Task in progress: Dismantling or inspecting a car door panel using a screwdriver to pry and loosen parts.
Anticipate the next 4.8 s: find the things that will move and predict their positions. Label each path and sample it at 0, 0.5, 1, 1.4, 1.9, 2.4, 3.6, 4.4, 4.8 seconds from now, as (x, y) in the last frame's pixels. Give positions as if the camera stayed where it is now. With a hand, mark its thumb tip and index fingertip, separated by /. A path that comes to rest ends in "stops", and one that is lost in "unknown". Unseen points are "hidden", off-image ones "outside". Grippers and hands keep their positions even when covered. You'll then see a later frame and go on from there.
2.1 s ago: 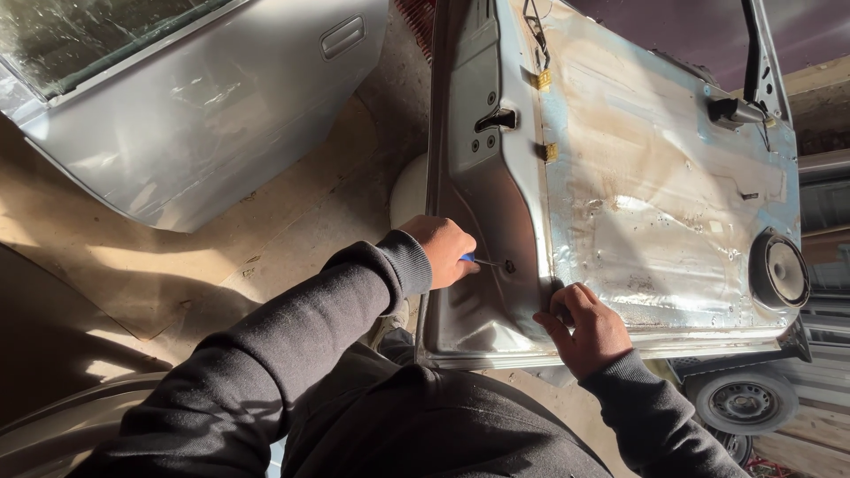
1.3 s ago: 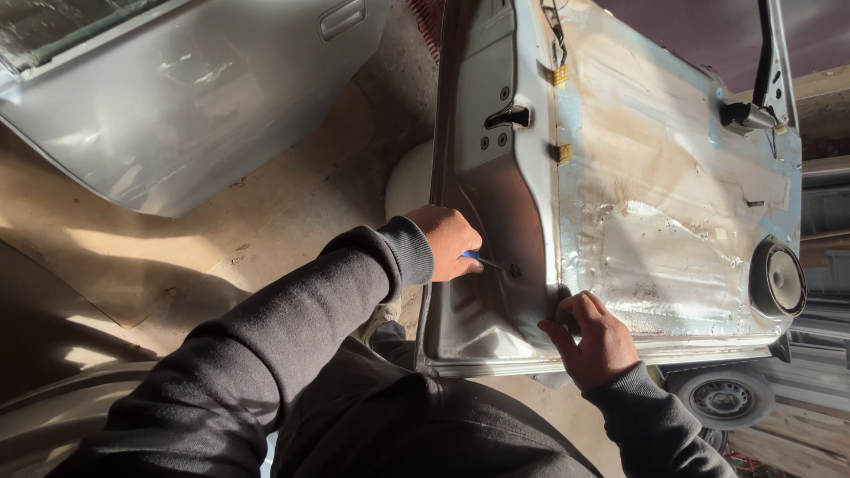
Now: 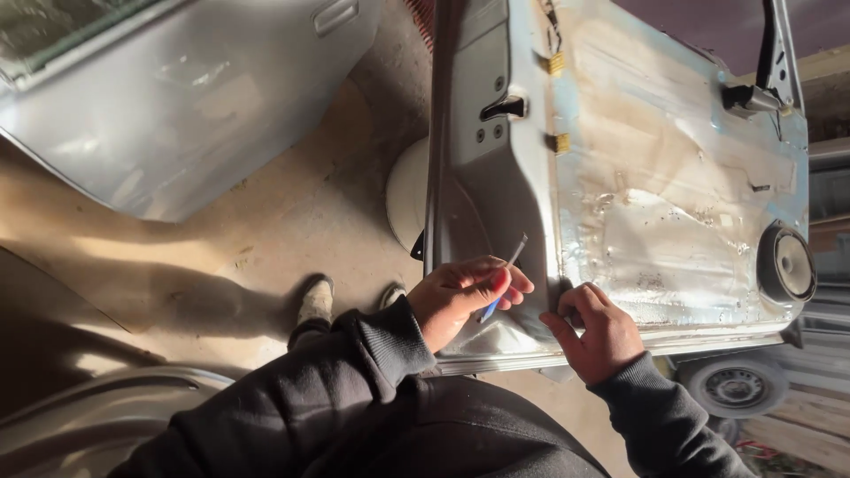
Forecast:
small blue-handled screwdriver: (502, 280) (627, 324) (679, 376) (662, 393) (677, 390) (630, 357) (666, 358) (678, 208) (671, 203)
left hand: (505, 281)/(522, 289) (618, 305)/(635, 344) (681, 364)/(678, 384) (665, 394)/(659, 411) (695, 401)/(677, 398) (661, 313)/(647, 293) (577, 250)/(585, 241) (577, 296)/(565, 252) (591, 337)/(586, 303)
right hand: (546, 319)/(566, 319) (614, 345)/(625, 318) (666, 369)/(656, 363) (669, 389)/(669, 376) (667, 385)/(676, 364) (629, 373)/(620, 364) (653, 348)/(658, 368) (686, 212)/(680, 205) (681, 210)/(676, 203)

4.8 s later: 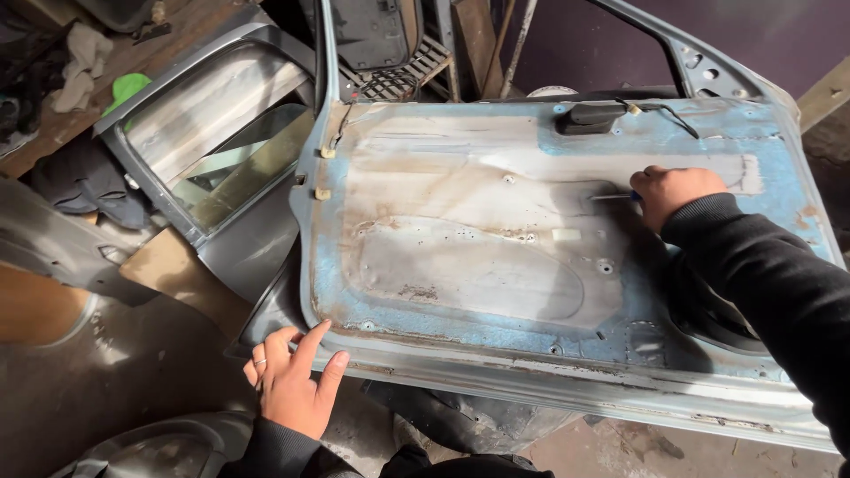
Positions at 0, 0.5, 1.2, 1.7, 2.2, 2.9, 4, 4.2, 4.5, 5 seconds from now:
small blue-handled screwdriver: (634, 195) (641, 189) (685, 216) (446, 449) outside outside (397, 381) (398, 379) (407, 388) (399, 386)
left hand: (344, 359)/(328, 327) (282, 453)/(267, 449) (311, 467)/(297, 465) outside outside outside outside outside stops
right hand: (649, 198)/(649, 191) (648, 193)/(659, 193) (664, 225)/(687, 202) (437, 457)/(441, 449) outside outside (406, 393)/(405, 378) (400, 391)/(403, 375) (408, 405)/(419, 390) (401, 402)/(409, 390)

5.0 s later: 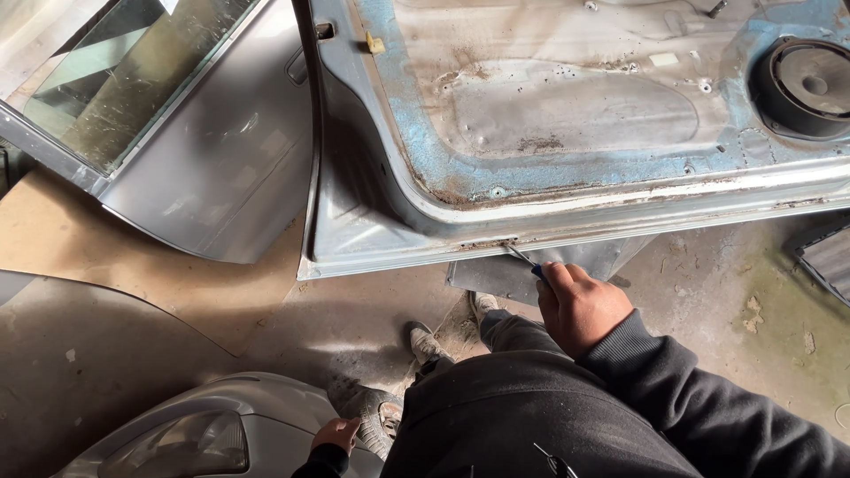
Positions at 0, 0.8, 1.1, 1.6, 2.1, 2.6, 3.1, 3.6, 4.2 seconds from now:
small blue-handled screwdriver: (535, 268) (522, 255) (519, 253) (518, 246) (508, 266) (494, 258) (493, 264) (490, 252) (487, 251)
right hand: (544, 283)/(548, 270) (530, 270)/(538, 265) (529, 264)/(531, 256) (525, 266)/(527, 253) (522, 283)/(518, 261) (505, 276)/(505, 250) (504, 279)/(506, 256) (502, 268)/(492, 248) (502, 267)/(499, 238)

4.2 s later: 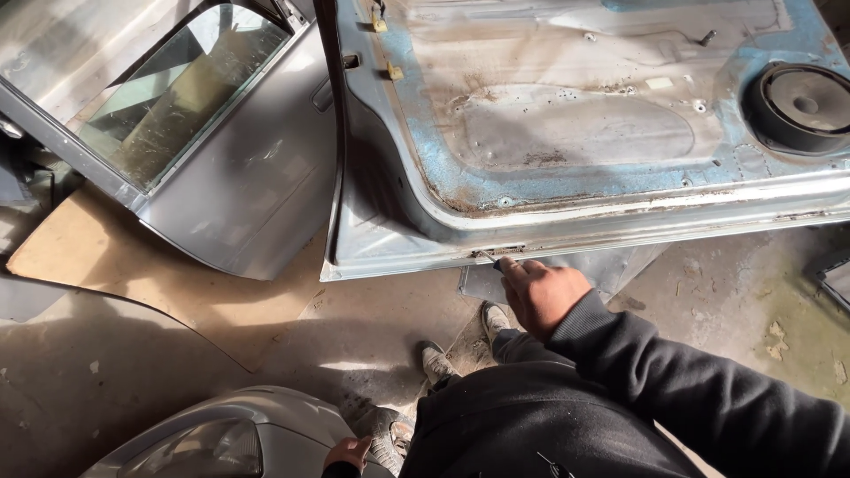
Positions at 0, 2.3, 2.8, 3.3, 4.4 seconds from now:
small blue-handled screwdriver: (498, 264) hidden (700, 471) (577, 301) (535, 272)

